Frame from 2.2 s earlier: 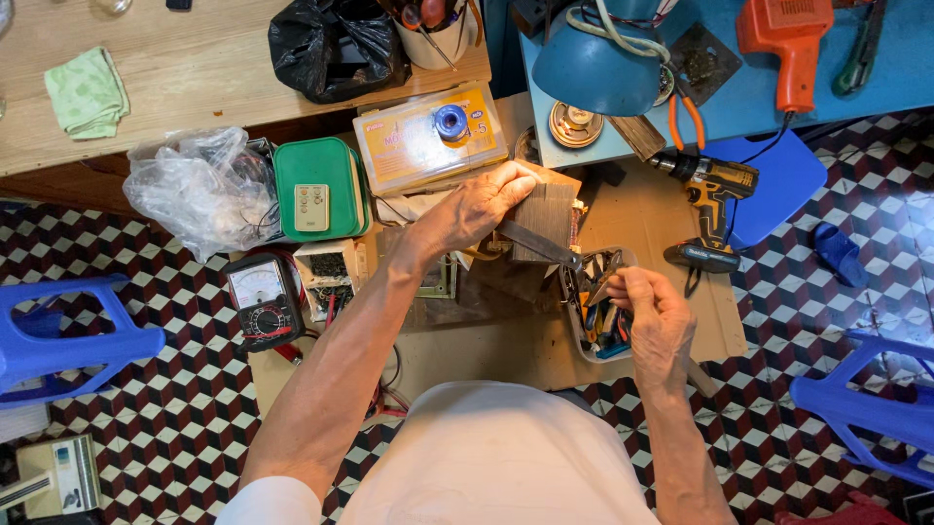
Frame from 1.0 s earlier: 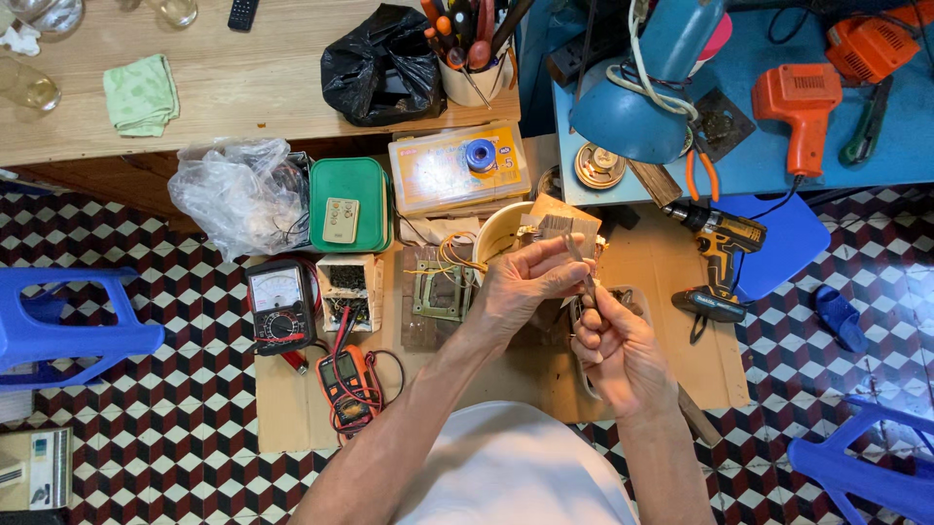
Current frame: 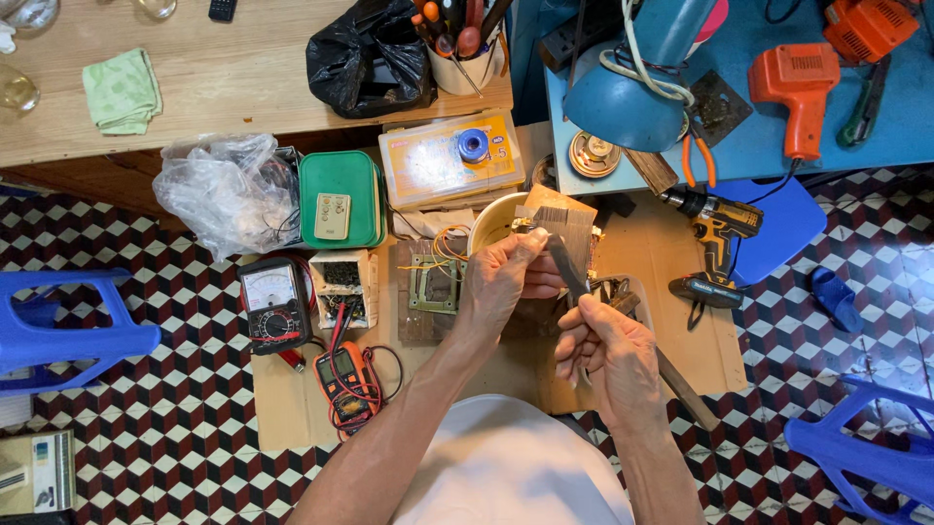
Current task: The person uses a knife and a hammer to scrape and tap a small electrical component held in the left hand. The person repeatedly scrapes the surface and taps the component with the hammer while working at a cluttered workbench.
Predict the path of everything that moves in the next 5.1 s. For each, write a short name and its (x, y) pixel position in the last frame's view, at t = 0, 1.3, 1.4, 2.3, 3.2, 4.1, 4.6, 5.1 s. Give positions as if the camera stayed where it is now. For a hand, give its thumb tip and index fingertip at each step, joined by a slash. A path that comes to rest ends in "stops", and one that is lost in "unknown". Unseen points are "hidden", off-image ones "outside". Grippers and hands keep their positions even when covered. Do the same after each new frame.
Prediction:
flat dark metal strip (blade): (565, 267) (483, 277) (481, 278) (536, 269) (536, 261) (600, 281) (673, 398) (714, 448)
hammer with wooden handle: (667, 369) (646, 354) (650, 343) (590, 244) (596, 262) (651, 379) (735, 507) outside
left hand: (538, 235)/(556, 254) (477, 230)/(484, 228) (485, 230)/(491, 225) (511, 238)/(510, 238) (505, 236)/(503, 228) (581, 310)/(586, 293) (676, 400)/(669, 394) (703, 424)/(694, 420)
right hand: (594, 302)/(569, 324) (619, 338)/(631, 327) (632, 335)/(644, 325) (577, 244)/(586, 214) (584, 266)/(596, 240) (633, 369)/(649, 355) (723, 493)/(719, 489) outside

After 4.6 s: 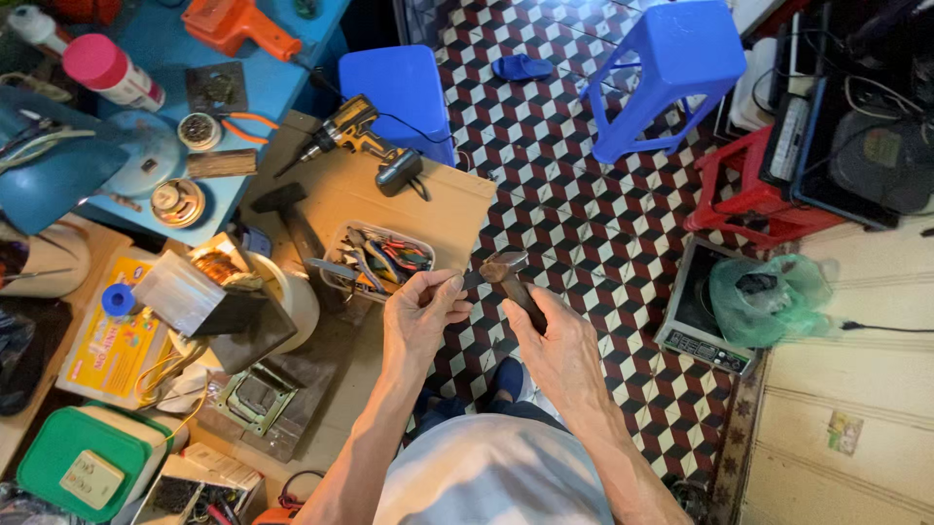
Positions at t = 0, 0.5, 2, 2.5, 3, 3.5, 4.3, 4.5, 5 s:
flat dark metal strip (blade): (458, 280) (521, 269) (342, 424) (237, 463) (161, 397) (165, 375) (151, 386) (152, 389) (161, 381)
hammer with wooden handle: (525, 302) (648, 266) (414, 404) (279, 436) (273, 323) (263, 326) (254, 319) (259, 317) (264, 321)
left hand: (455, 281)/(459, 279) (492, 268)/(494, 270) (326, 449)/(323, 423) (244, 494)/(223, 475) (182, 398)/(165, 393) (181, 368)/(168, 357) (165, 373)/(160, 363) (165, 374)/(154, 367) (175, 366)/(157, 364)
right hand: (510, 305)/(520, 299) (622, 263)/(694, 235) (375, 400)/(394, 418) (245, 443)/(265, 442) (248, 324)/(281, 339) (239, 333)/(270, 344) (230, 334)/(257, 334) (234, 337)/(254, 323) (241, 347)/(258, 326)

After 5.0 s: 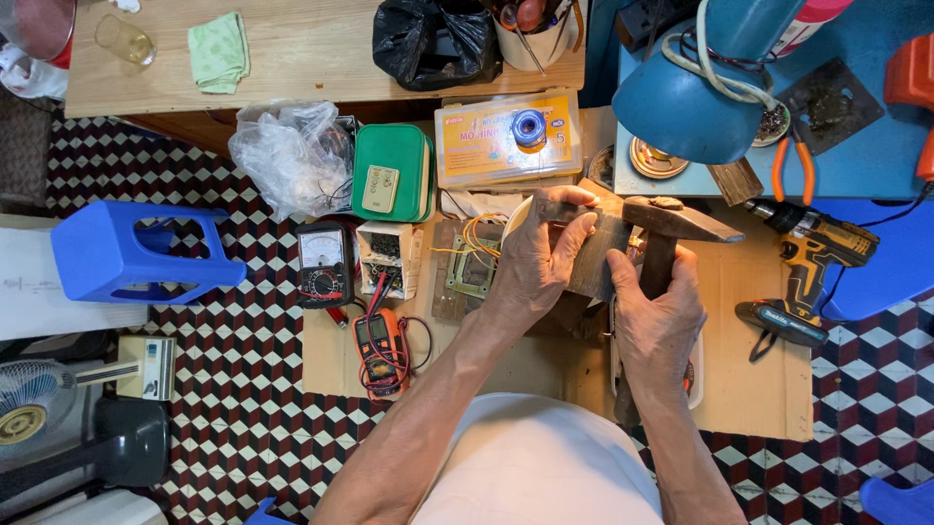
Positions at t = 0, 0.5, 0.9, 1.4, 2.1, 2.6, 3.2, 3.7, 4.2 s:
flat dark metal strip (blade): (566, 211) (574, 213) (578, 212) (580, 212) (585, 213) (599, 222) (466, 243) (528, 312) (540, 281)
hammer with wooden handle: (655, 268) (656, 269) (656, 268) (657, 268) (659, 268) (661, 269) (737, 343) (682, 344) (678, 341)
left hand: (588, 218)/(584, 199) (592, 224)/(589, 202) (593, 223)/(589, 201) (593, 221)/(589, 200) (597, 221)/(593, 200) (605, 232)/(601, 211) (488, 258)/(492, 254) (539, 324)/(541, 319) (490, 308)/(504, 321)
right hand: (616, 257)/(642, 258) (615, 254)/(645, 258) (615, 251)/(645, 255) (616, 251)/(643, 257) (619, 252)/(649, 256) (620, 252)/(649, 254) (718, 316)/(729, 319) (668, 347)/(693, 334) (697, 332)/(691, 336)

